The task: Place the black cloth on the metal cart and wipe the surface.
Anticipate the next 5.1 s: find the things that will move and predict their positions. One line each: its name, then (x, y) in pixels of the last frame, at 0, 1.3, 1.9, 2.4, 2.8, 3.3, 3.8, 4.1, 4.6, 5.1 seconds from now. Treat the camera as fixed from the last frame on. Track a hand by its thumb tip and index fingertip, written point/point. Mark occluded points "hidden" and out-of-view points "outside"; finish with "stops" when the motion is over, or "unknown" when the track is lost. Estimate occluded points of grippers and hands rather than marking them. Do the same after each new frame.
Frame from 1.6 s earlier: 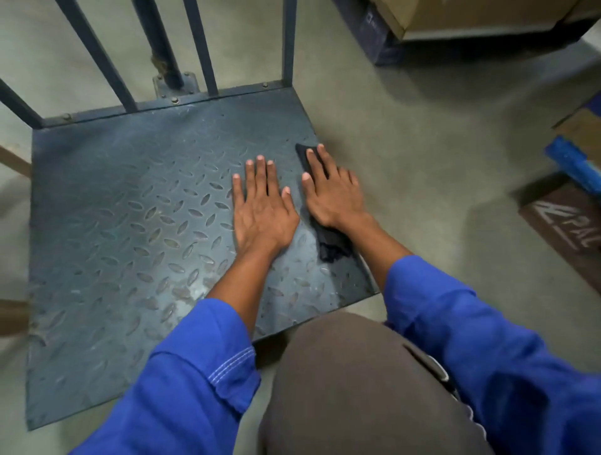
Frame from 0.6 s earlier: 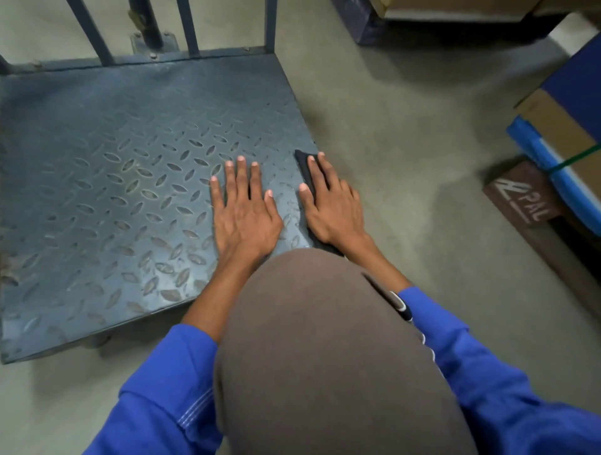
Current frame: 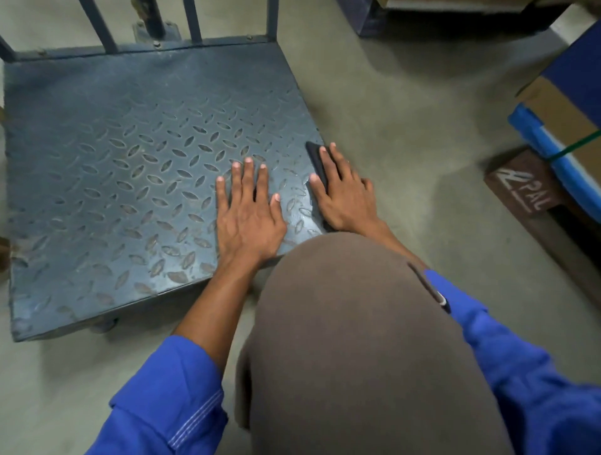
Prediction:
black cloth: (325, 192) (276, 226) (248, 231) (312, 219) (337, 203) (343, 214) (339, 213) (317, 219) (232, 245) (148, 272)
left hand: (272, 190)/(256, 159) (210, 200)/(205, 169) (109, 213)/(99, 183) (198, 215)/(172, 186) (258, 218)/(238, 187) (261, 215)/(241, 186) (263, 214)/(243, 184) (247, 218)/(234, 190) (131, 230)/(113, 195) (67, 246)/(61, 212)
right hand: (313, 172)/(324, 144) (273, 236)/(269, 207) (238, 243)/(232, 210) (310, 218)/(303, 193) (349, 200)/(352, 183) (352, 199)/(353, 195) (316, 217)/(320, 189) (290, 216)/(291, 190) (204, 253)/(199, 221) (84, 313)/(89, 247)

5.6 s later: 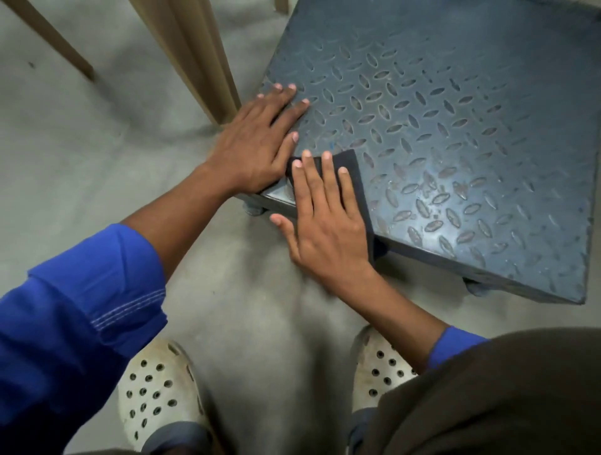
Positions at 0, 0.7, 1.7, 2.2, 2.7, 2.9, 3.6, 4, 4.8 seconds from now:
black cloth: (336, 202) (334, 208) (295, 190) (286, 183) (261, 178) (262, 175) (255, 171) (263, 171) (255, 163)
left hand: (297, 130)/(300, 97) (277, 121)/(285, 87) (246, 128)/(249, 105) (297, 161)/(293, 130) (284, 162)/(275, 115) (284, 170)/(278, 118) (275, 164)/(274, 119) (281, 181)/(288, 140) (271, 136)/(281, 98)
right hand: (282, 204)/(309, 158) (302, 225)/(303, 176) (272, 155)/(277, 114) (341, 158)/(335, 127) (337, 158)/(332, 123) (335, 159)/(332, 122) (327, 158)/(334, 122) (326, 153)/(338, 121) (326, 151)/(338, 123)

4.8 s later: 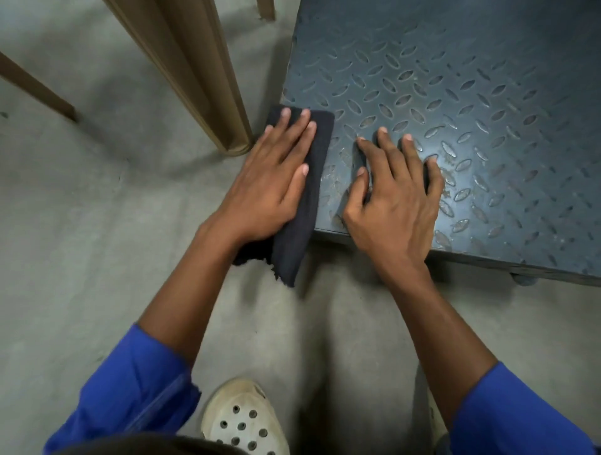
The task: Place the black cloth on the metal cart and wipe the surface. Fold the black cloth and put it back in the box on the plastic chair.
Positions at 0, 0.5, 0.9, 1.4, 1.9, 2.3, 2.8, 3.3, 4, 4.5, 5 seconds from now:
black cloth: (288, 192) (284, 194) (278, 209) (287, 182) (296, 142) (305, 81) (308, 24) (315, 25) (296, 134) (294, 195) (287, 195)
left hand: (304, 161)/(308, 117) (287, 153)/(287, 118) (283, 174)/(269, 132) (298, 139)/(278, 97) (317, 96)/(294, 56) (317, 31)/outside outside outside (313, 95)/(292, 55) (320, 154)/(304, 107) (299, 132)/(265, 121)
right hand: (366, 168)/(372, 135) (365, 170)/(371, 138) (344, 165)/(353, 123) (335, 118)/(346, 80) (346, 60)/(348, 30) (349, 44)/(351, 15) (350, 22)/outside (350, 27)/outside (346, 33)/(357, 20) (357, 63)/(349, 66) (325, 158)/(329, 161)

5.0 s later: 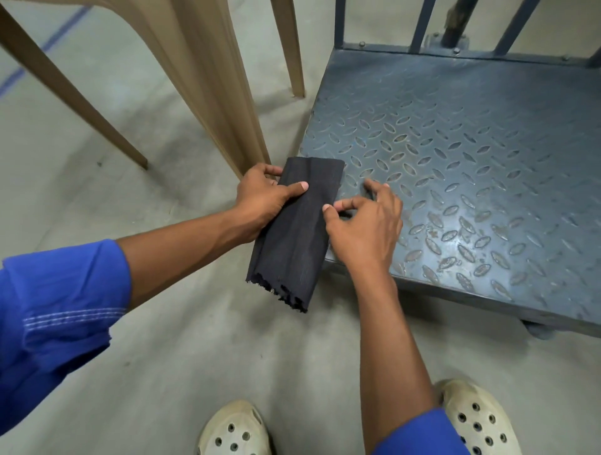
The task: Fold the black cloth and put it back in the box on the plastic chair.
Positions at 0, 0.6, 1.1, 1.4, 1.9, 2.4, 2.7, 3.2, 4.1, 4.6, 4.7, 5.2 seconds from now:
black cloth: (296, 230) (367, 217) (369, 218) (363, 210) (359, 216) (353, 217) stops
left hand: (308, 180)/(283, 172) (337, 188)/(340, 179) (356, 191)/(339, 192) (334, 180)/(332, 175) (364, 197)/(357, 158) (355, 212)/(343, 171) (343, 155)/(323, 143) (357, 157)/(332, 152) (346, 168)/(339, 160) (347, 190)/(340, 151) (347, 193)/(338, 150) (342, 199)/(340, 161)
right hand: (327, 200)/(331, 203) (401, 196)/(411, 185) (420, 216)/(409, 192) (418, 215)/(408, 195) (395, 203)/(381, 168) (373, 183)/(378, 152) (399, 196)/(409, 174) (376, 217)/(398, 205) (365, 228)/(373, 212) (383, 239)/(380, 211) (380, 253)/(380, 208) (365, 235)/(370, 214)

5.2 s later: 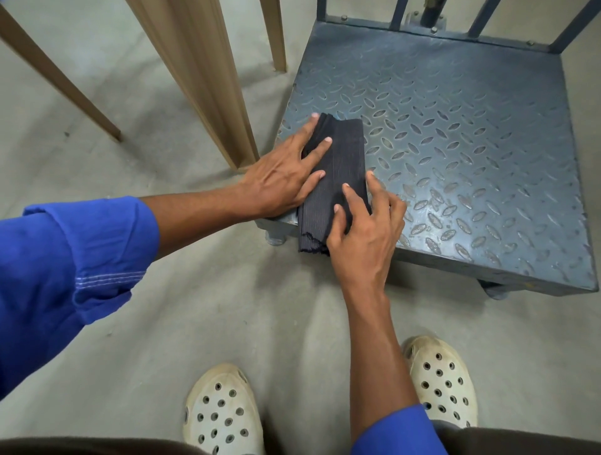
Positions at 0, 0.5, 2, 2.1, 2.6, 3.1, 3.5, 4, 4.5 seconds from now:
black cloth: (332, 184) (331, 185) (407, 2) outside hidden hidden hidden outside outside
left hand: (323, 169)/(322, 133) (322, 177)/(333, 149) (343, 38)/outside outside unknown
right hand: (344, 204)/(349, 184) (325, 218)/(331, 199) (460, 3)/outside outside unknown

